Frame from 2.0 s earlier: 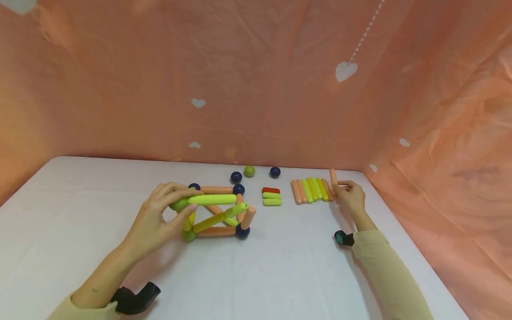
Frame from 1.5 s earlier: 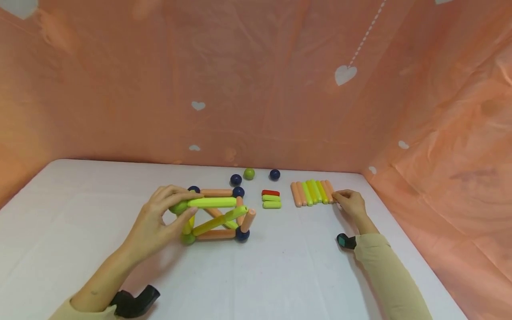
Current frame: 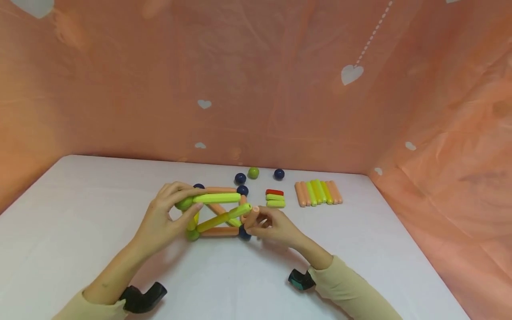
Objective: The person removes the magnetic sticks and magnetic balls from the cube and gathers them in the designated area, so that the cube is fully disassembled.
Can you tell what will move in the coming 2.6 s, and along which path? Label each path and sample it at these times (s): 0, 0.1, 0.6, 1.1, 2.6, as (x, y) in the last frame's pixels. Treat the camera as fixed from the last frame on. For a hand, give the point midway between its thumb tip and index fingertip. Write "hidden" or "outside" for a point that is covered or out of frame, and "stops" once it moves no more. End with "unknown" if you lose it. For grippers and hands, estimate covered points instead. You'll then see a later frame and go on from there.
long peach magnetic stick: (251, 218) (252, 216) (264, 206) (302, 199) (340, 190)
right hand: (244, 227) (245, 229) (253, 217) (293, 206) (343, 195)

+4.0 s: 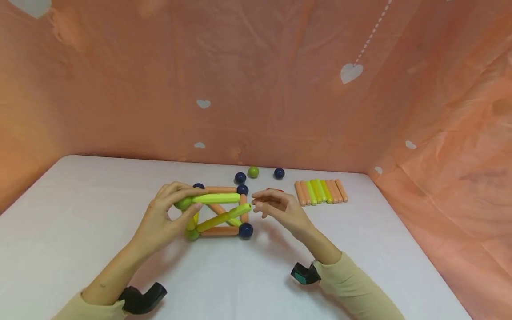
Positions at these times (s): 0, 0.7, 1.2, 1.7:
short lime magnetic stick: (240, 210) (253, 207) (276, 205) (275, 207)
right hand: (251, 202) (254, 205) (276, 206) (278, 206)

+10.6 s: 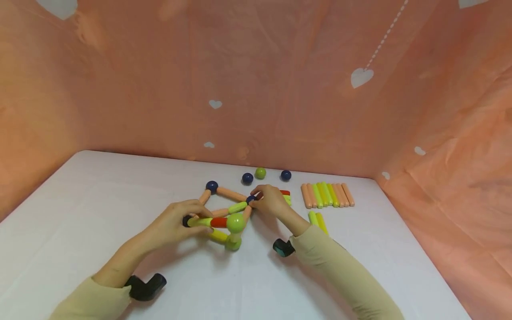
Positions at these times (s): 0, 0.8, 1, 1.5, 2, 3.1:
green magnetic ball: (235, 223) (261, 209) (261, 210) (265, 200) (282, 179) (270, 176)
short red magnetic stick: (219, 222) (243, 218) stops
long yellow magnetic stick: (234, 237) (253, 225) stops
long lime magnetic stick: (200, 222) (220, 229) (221, 228) (218, 227) (218, 228) (213, 231)
green magnetic ball: (233, 244) (248, 239) stops
left hand: (208, 226) (233, 228) (238, 222) (235, 223) (234, 224) (195, 240)
right hand: (246, 200) (252, 210) (249, 212) (256, 197) (274, 175) (268, 174)

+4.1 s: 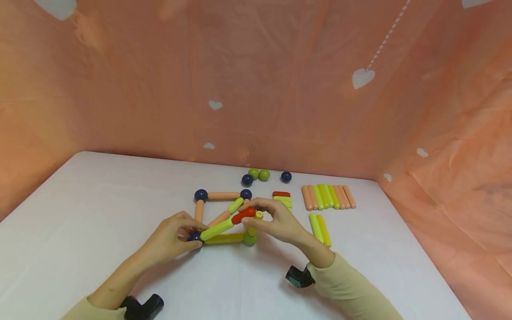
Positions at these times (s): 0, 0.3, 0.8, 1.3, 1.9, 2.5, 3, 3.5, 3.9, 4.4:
short red magnetic stick: (244, 215) (244, 214) (282, 207) (283, 217) stops
long yellow magnetic stick: (255, 224) (255, 224) (255, 224) (255, 224) (255, 224) (257, 224) (276, 213) (322, 213) (334, 225) (331, 232)
right hand: (238, 217) (240, 210) (277, 206) (280, 217) (260, 223) (249, 232) (268, 228) (318, 225) (332, 236) (320, 226)

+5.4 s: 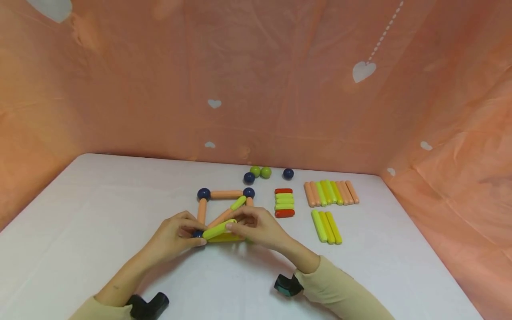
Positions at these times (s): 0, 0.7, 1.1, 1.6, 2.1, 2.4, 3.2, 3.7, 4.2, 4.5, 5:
magnetic stick and ball cube frame: (226, 215) (226, 215) (226, 215) (224, 216) (224, 215) (224, 215) (223, 215) (220, 213) (215, 213) stops
long lime magnetic stick: (219, 229) (260, 214) (306, 207) (347, 213) (345, 226) (343, 227) stops
green magnetic ball: (252, 236) (252, 236) (252, 236) (252, 236) (252, 236) (252, 236) (252, 236) (246, 233) (243, 230) (243, 230) (261, 209)
left hand: (203, 236) (203, 236) (203, 239) (199, 238) (221, 234) (228, 235) (224, 237) (220, 236) stops
right hand: (225, 224) (268, 212) (311, 208) (353, 217) (349, 231) (341, 225) (249, 230) (235, 239) (233, 233) (236, 233) (252, 209)

